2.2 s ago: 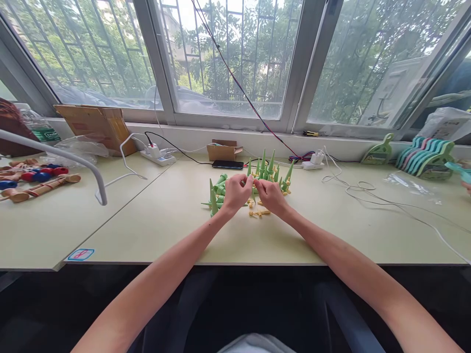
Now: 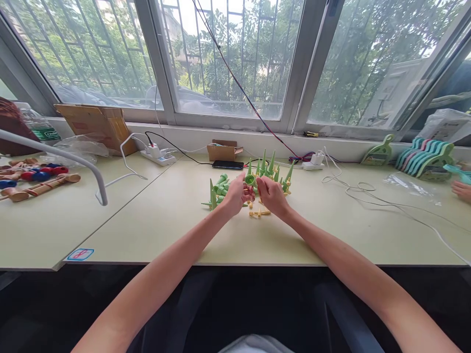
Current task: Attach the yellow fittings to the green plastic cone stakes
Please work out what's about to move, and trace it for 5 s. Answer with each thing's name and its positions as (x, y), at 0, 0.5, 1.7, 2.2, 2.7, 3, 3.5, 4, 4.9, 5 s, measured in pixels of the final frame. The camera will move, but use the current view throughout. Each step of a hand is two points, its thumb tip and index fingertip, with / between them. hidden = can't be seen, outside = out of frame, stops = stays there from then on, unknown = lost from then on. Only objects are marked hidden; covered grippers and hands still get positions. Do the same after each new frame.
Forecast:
green plastic cone stake: (249, 181) (254, 184) (256, 179) (253, 182) (254, 183) (254, 183) (254, 183) (254, 182) (260, 187) (260, 187)
left hand: (248, 171)/(250, 181) (255, 177)/(256, 179) (252, 172)/(252, 184) (252, 176)/(250, 187) (253, 176)/(252, 184) (253, 176)/(251, 184) (253, 177)/(251, 184) (255, 176)/(252, 184) (263, 177)/(257, 179) (265, 180)/(257, 178)

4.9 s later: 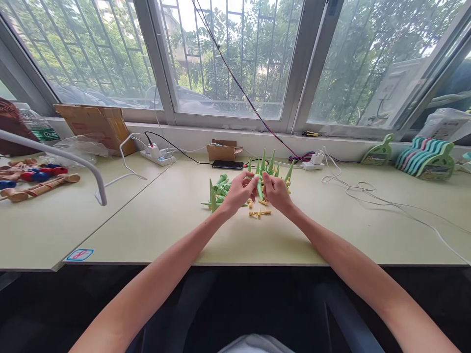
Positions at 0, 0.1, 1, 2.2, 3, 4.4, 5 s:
left hand: (263, 177)/(257, 179) (265, 180)/(257, 178) (264, 182)/(256, 176) (257, 175)/(258, 181) (264, 179)/(257, 170) (255, 171)/(256, 181) (259, 173)/(256, 183)

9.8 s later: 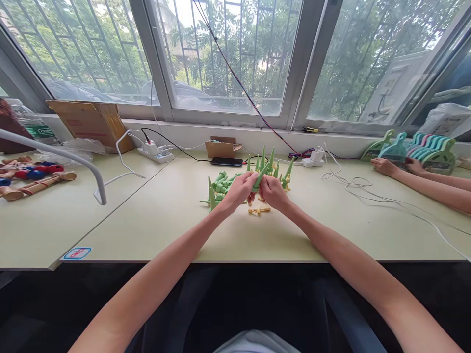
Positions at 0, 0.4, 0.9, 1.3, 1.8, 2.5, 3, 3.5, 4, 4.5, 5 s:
left hand: (261, 173)/(258, 184) (262, 173)/(259, 182) (265, 175)/(260, 180) (265, 179)/(260, 178) (265, 177)/(260, 176) (266, 183)/(261, 176) (264, 180)/(259, 175) (263, 179)/(257, 174) (263, 181)/(260, 173) (267, 179)/(257, 175) (268, 180)/(260, 180)
right hand: (257, 174)/(263, 190) (258, 175)/(263, 191) (259, 177)/(263, 193) (257, 179)/(261, 194) (258, 176)/(264, 191) (262, 172)/(268, 191) stops

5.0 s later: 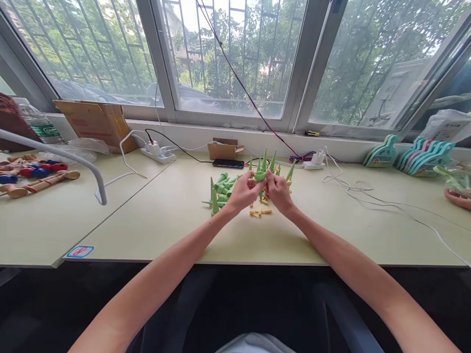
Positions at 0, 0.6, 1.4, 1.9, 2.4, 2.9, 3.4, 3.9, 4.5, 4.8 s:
left hand: (270, 182)/(261, 181) (267, 177)/(261, 175) (258, 170)/(257, 184) (259, 172)/(258, 183) stops

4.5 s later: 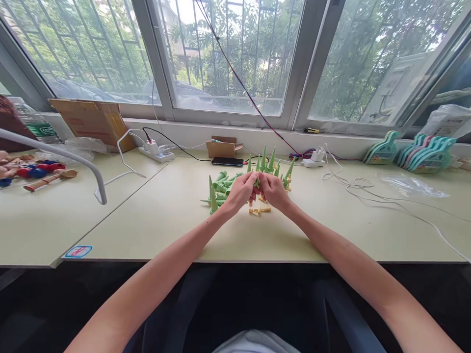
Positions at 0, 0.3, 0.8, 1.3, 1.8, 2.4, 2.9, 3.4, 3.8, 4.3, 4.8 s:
left hand: (258, 173)/(261, 182) (258, 172)/(259, 183) (258, 173)/(261, 183) (260, 174)/(260, 184) (260, 174)/(260, 184) (260, 175)/(259, 184) (259, 177)/(261, 181) (260, 180)/(261, 180) (261, 182)/(260, 175) stops

